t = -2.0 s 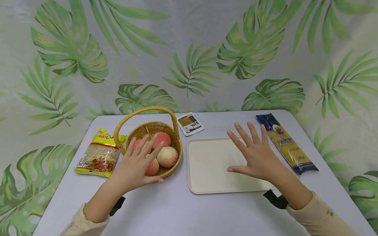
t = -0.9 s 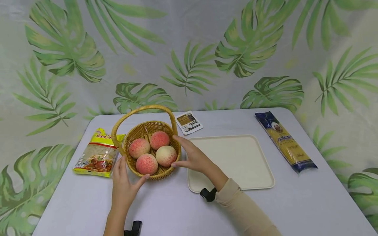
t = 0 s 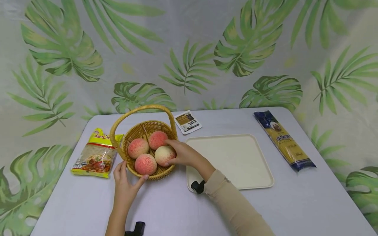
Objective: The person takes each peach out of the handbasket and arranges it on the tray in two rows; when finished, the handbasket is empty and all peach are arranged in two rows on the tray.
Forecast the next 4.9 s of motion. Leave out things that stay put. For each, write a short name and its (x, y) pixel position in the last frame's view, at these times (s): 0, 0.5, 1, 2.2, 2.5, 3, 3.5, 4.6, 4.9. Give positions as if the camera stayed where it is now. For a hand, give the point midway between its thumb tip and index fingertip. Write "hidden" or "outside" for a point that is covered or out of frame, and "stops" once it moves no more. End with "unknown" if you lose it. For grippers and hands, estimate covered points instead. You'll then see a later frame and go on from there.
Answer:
pale yellow peach: (165, 155) (163, 155) (164, 156) (206, 140) (207, 144) stops
right hand: (167, 152) (163, 156) (164, 155) (206, 138) (208, 142) (207, 142) (207, 142) (187, 136) (171, 141)

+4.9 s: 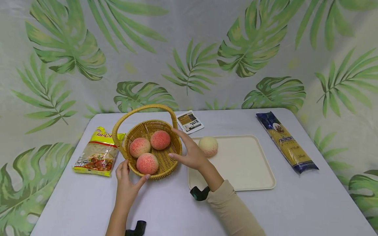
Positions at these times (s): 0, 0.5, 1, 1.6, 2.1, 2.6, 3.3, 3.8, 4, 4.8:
pink peach: (148, 164) (148, 164) (148, 164) (148, 164) (148, 164) (148, 164) (147, 164) (148, 163) (149, 161) (173, 146)
right hand: (173, 141) (164, 148) (160, 150) (157, 151) (154, 154) (150, 159) (148, 162) (150, 160) (150, 159) (175, 145)

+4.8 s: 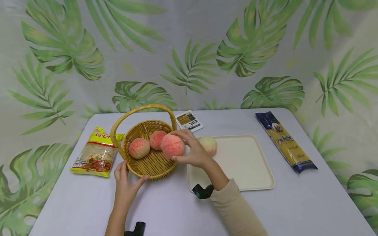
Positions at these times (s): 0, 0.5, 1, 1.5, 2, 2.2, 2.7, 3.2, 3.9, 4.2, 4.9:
pink peach: (172, 146) (220, 139) (234, 144) stops
right hand: (174, 145) (221, 137) (236, 140) (238, 140) (222, 131) (202, 133) (171, 140) (162, 140) (158, 137) stops

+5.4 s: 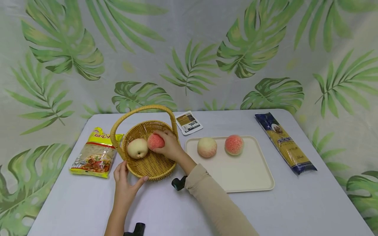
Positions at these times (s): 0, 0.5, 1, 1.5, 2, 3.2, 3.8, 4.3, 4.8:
pink peach: (156, 142) (159, 146) (186, 151) (210, 169) (211, 171) (214, 177) stops
right hand: (157, 140) (158, 143) (188, 149) (210, 166) (212, 169) (211, 165) (167, 146) (152, 143) (148, 145)

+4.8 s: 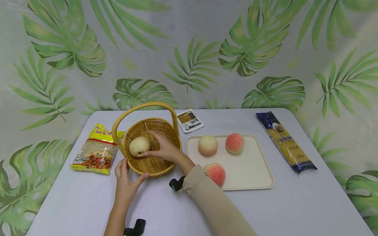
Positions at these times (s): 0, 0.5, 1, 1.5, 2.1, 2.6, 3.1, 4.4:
pink and cream peach: (139, 147) (139, 147) (140, 147) (140, 149) (141, 151) (145, 148) (158, 144) (243, 172)
right hand: (149, 142) (146, 143) (145, 144) (144, 145) (144, 147) (145, 145) (162, 140) (245, 170)

